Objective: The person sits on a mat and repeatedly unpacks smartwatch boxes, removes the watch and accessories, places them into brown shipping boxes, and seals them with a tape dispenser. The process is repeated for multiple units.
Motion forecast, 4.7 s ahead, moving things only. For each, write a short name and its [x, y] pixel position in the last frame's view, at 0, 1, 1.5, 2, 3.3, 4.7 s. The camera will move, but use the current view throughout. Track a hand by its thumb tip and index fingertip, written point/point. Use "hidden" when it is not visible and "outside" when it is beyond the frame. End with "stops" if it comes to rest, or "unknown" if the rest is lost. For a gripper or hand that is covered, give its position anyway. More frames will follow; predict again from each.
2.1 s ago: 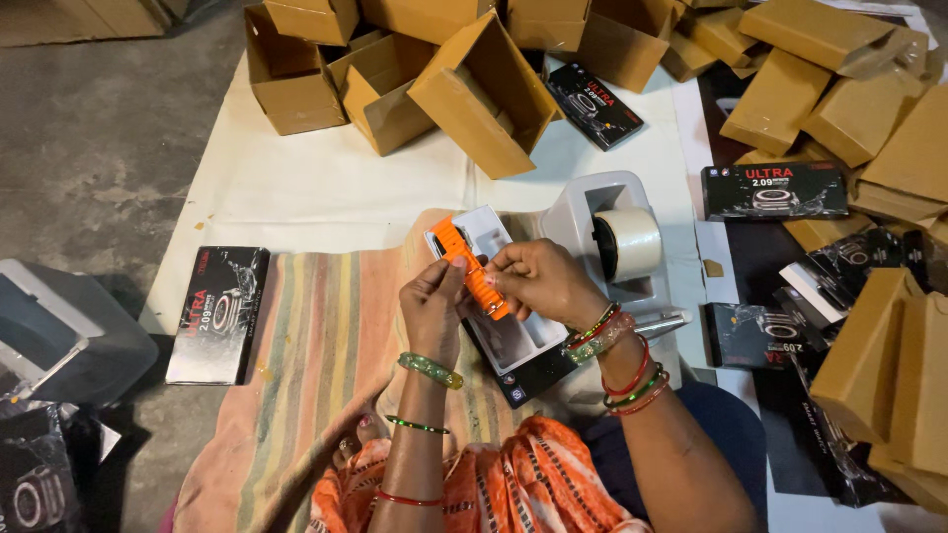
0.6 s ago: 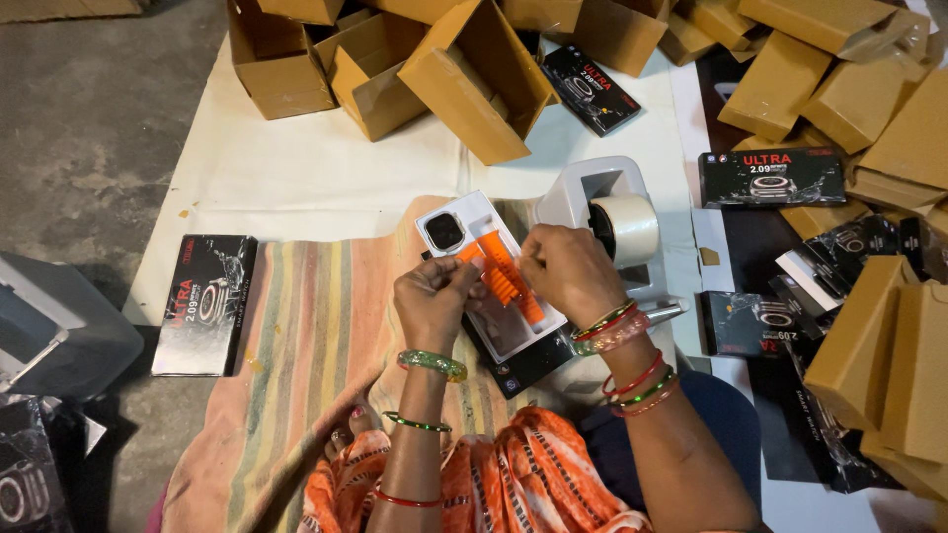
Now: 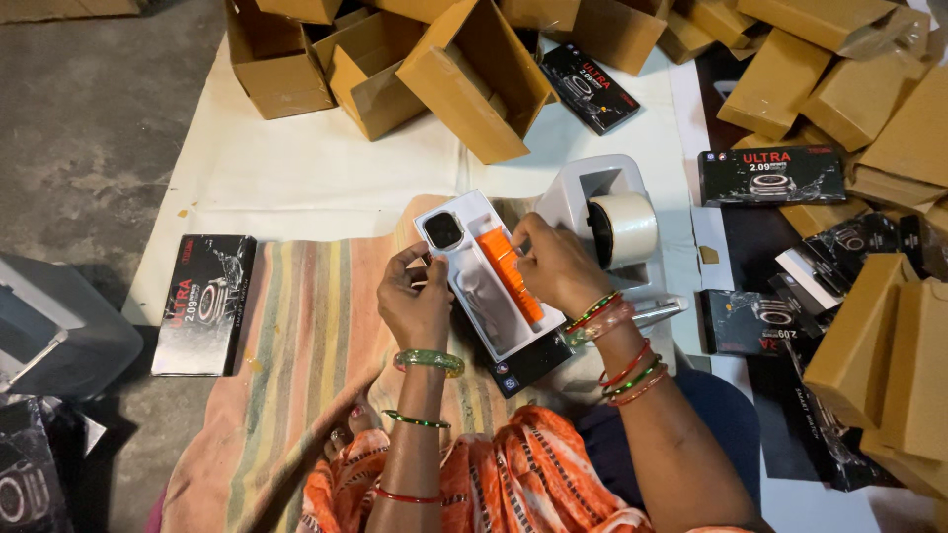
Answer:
orange watch strap: [507, 266] [476, 272] [388, 251] [416, 266] hidden hidden
white plastic tray with smartwatch: [487, 278] [458, 273] [366, 257] [397, 267] hidden hidden
black ULTRA smartwatch box: [529, 361] [529, 361] [491, 296] [500, 270] [463, 273] [485, 255]
brown cardboard shipping box: [773, 86] [773, 86] [773, 86] [773, 86] [773, 86] [776, 58]
left hand: [442, 258]/[426, 248] [425, 260]/[416, 277] [322, 271]/[332, 275] [353, 266]/[351, 277] [431, 262]/[411, 270] [461, 259]/[417, 239]
right hand: [523, 261]/[524, 242] [500, 256]/[500, 261] [463, 343]/[503, 232] [476, 305]/[527, 210] [476, 338]/[459, 241] [727, 105]/[736, 102]

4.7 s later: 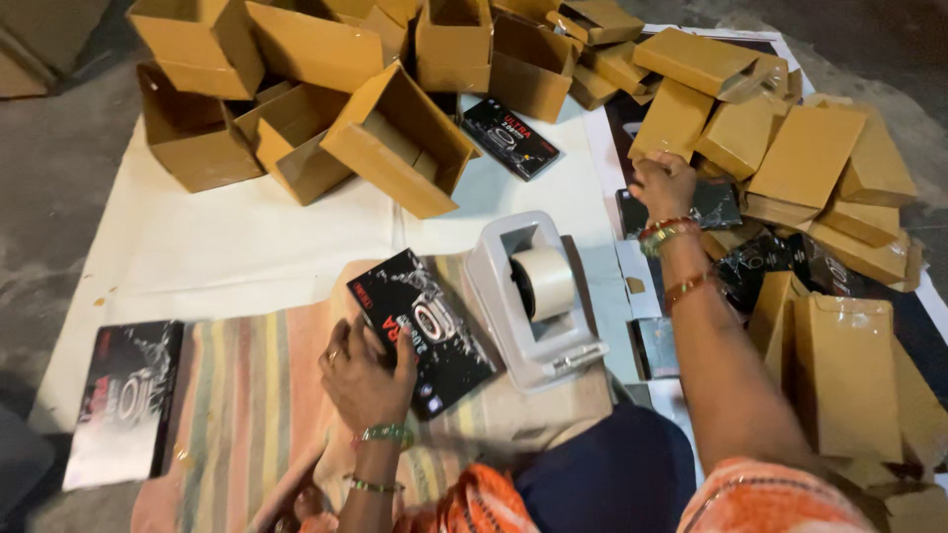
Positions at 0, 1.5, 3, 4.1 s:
black ULTRA smartwatch box: [422, 333] [415, 395] [624, 317] [507, 311]
brown cardboard shipping box: [670, 121] [351, 294] [369, 419] [361, 438]
left hand: [404, 331]/[358, 315] [317, 365]/[304, 310] [410, 358]/[368, 310] [342, 279]/[369, 302]
right hand: [639, 157]/[646, 152] [508, 277]/[433, 300] [710, 421]/[733, 261] [674, 351]/[578, 301]

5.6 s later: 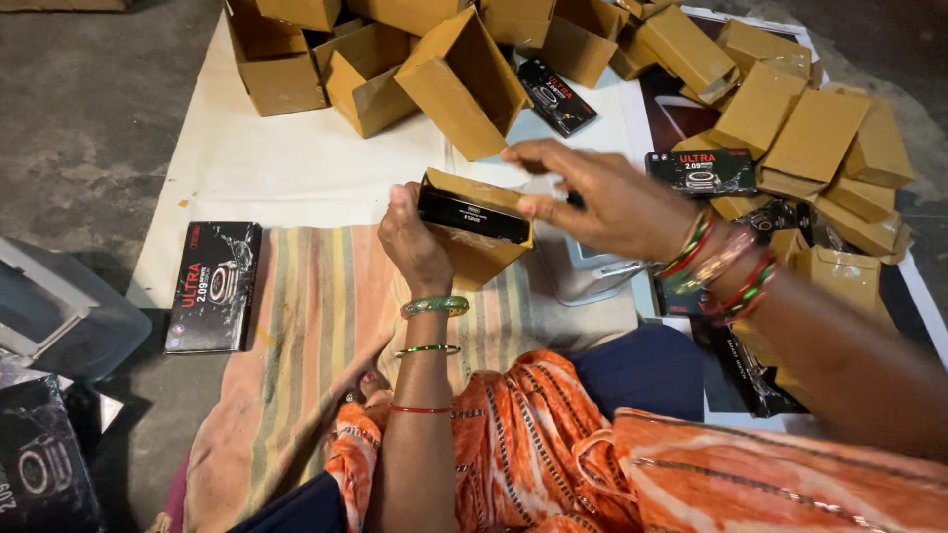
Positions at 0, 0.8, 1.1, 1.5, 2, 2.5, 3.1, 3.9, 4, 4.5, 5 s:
brown cardboard shipping box: [474, 237] [466, 226] [460, 225] [463, 224] [464, 224] [465, 223] [465, 222] [461, 220] [459, 220] [462, 229] [463, 234]
strip of clear tape: hidden hidden hidden hidden hidden hidden [613, 270] [621, 282] [627, 294] [486, 212] [461, 192]
left hand: [394, 190]/[435, 204] [419, 183]/[426, 150] [396, 178]/[423, 175] [443, 179]/[430, 174] [468, 191]/[447, 177] [468, 189]/[443, 179] [466, 186]/[442, 175] [462, 185]/[438, 175] [457, 183]/[435, 170] [449, 186]/[443, 173] [465, 190]/[450, 179]
right hand: [528, 208]/[515, 158] [498, 200]/[491, 169] [488, 219]/[481, 173] [490, 219]/[485, 170] [486, 198]/[486, 166] [606, 250]/[640, 239] [644, 268]/[643, 275] [623, 288]/[629, 289] [636, 296]/[639, 291] [506, 225]/[504, 217] [464, 192]/[477, 183]

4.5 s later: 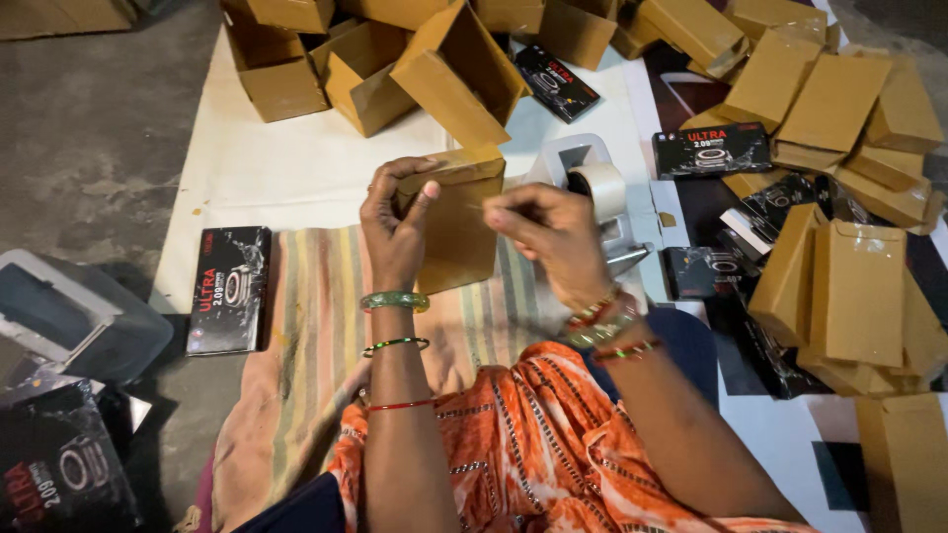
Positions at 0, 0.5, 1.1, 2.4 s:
strip of clear tape: [474, 207] [448, 188] [448, 175] hidden
left hand: [436, 182]/[428, 170] [451, 186]/[436, 175] [435, 174]/[426, 170] [457, 203]/[435, 185]
right hand: [495, 219]/[493, 211] [451, 188]/[465, 178] [462, 189]/[454, 169] [466, 210]/[463, 180]

